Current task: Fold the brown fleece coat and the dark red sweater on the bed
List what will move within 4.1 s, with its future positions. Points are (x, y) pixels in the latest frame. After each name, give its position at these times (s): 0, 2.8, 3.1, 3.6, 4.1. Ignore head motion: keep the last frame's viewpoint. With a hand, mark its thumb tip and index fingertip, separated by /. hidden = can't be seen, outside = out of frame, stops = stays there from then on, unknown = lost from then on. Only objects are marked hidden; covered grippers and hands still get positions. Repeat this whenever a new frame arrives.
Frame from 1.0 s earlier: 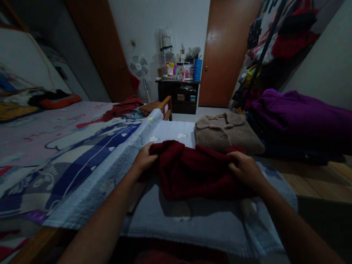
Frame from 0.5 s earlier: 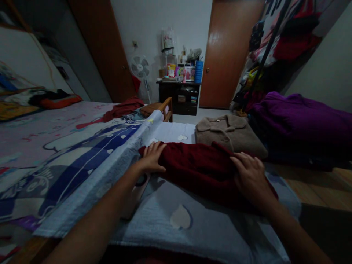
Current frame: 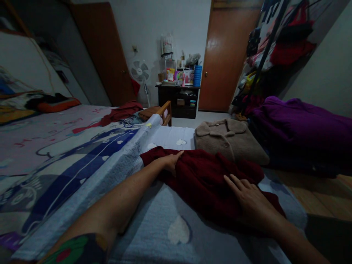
dark red sweater: (209, 183) (101, 138) (93, 140) (92, 151) (92, 151)
brown fleece coat: (229, 142) (224, 136) (215, 145) (211, 155) (212, 162)
left hand: (175, 176)/(185, 154) (139, 131)/(132, 129) (155, 123)/(150, 118) (187, 152)/(188, 146) (183, 159)/(188, 150)
right hand: (237, 208)/(224, 176) (215, 141)/(213, 143) (204, 164)/(203, 166) (239, 150)/(240, 139) (239, 185)/(232, 185)

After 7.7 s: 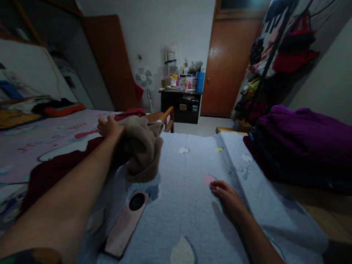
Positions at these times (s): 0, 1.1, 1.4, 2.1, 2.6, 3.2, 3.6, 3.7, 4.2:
brown fleece coat: (140, 144) (76, 156) (86, 159) (89, 149) (91, 148) (96, 154) stops
purple fleece jacket: (308, 133) (308, 133) (308, 133) (308, 133) (308, 133) (308, 133) (308, 133) (308, 133) (341, 140)
left hand: (133, 118)/(130, 112) (70, 168)/(74, 166) (69, 199)/(69, 198) (158, 137)/(156, 129) (152, 147)/(150, 135) (118, 177)/(135, 152) (139, 174)/(145, 162) (146, 176)/(152, 163) (191, 201)/(200, 187)
right hand: (215, 189)/(214, 185) (196, 182)/(195, 178) (196, 182)/(194, 178) (196, 183)/(193, 178) (196, 183)/(193, 178) (196, 183)/(194, 178) (217, 166)/(219, 159) (234, 159)/(239, 154) (323, 149)/(302, 147)

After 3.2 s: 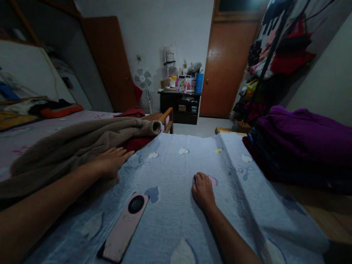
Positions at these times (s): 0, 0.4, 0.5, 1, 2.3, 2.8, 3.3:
purple fleece jacket: (305, 133) (305, 133) (305, 133) outside (223, 175) (213, 208) (200, 211)
left hand: (118, 178)/(134, 153) (139, 175)/(144, 163) (145, 177)/(151, 164) (192, 203)/(200, 188) (195, 153)/(193, 142) (176, 230)/(178, 219) (182, 218)/(183, 194)
right hand: (197, 184)/(194, 179) (217, 166)/(219, 159) (234, 159)/(239, 154) (322, 148)/(301, 147) unknown

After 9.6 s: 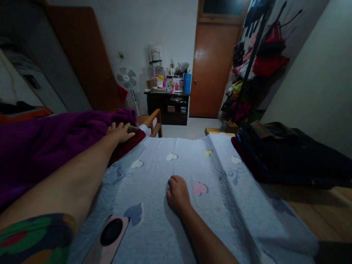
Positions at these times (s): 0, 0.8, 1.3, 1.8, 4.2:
purple fleece jacket: (58, 147) (86, 146) stops
black jacket with brown collar: (291, 150) (291, 150) (344, 154) (349, 149) (183, 189)
left hand: (136, 132)/(130, 122) (177, 172)/(179, 158) (199, 196)/(199, 185) (200, 194)/(198, 183) outside/(142, 254)
right hand: (170, 190)/(167, 184) (287, 161)/(320, 161) (323, 155)/(322, 160) (293, 141)/(298, 139) (229, 163)/(233, 157)

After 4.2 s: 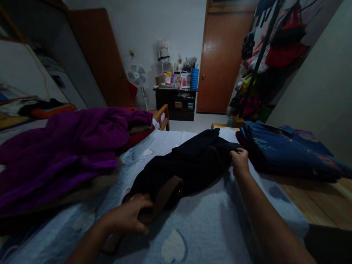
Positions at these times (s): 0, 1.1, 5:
black jacket with brown collar: (184, 167) (183, 182) (200, 197)
left hand: (149, 228)/(153, 214) (188, 252)/(209, 233) (167, 192)/(175, 198)
right hand: (229, 153)/(233, 147) (202, 175)/(208, 161) unknown

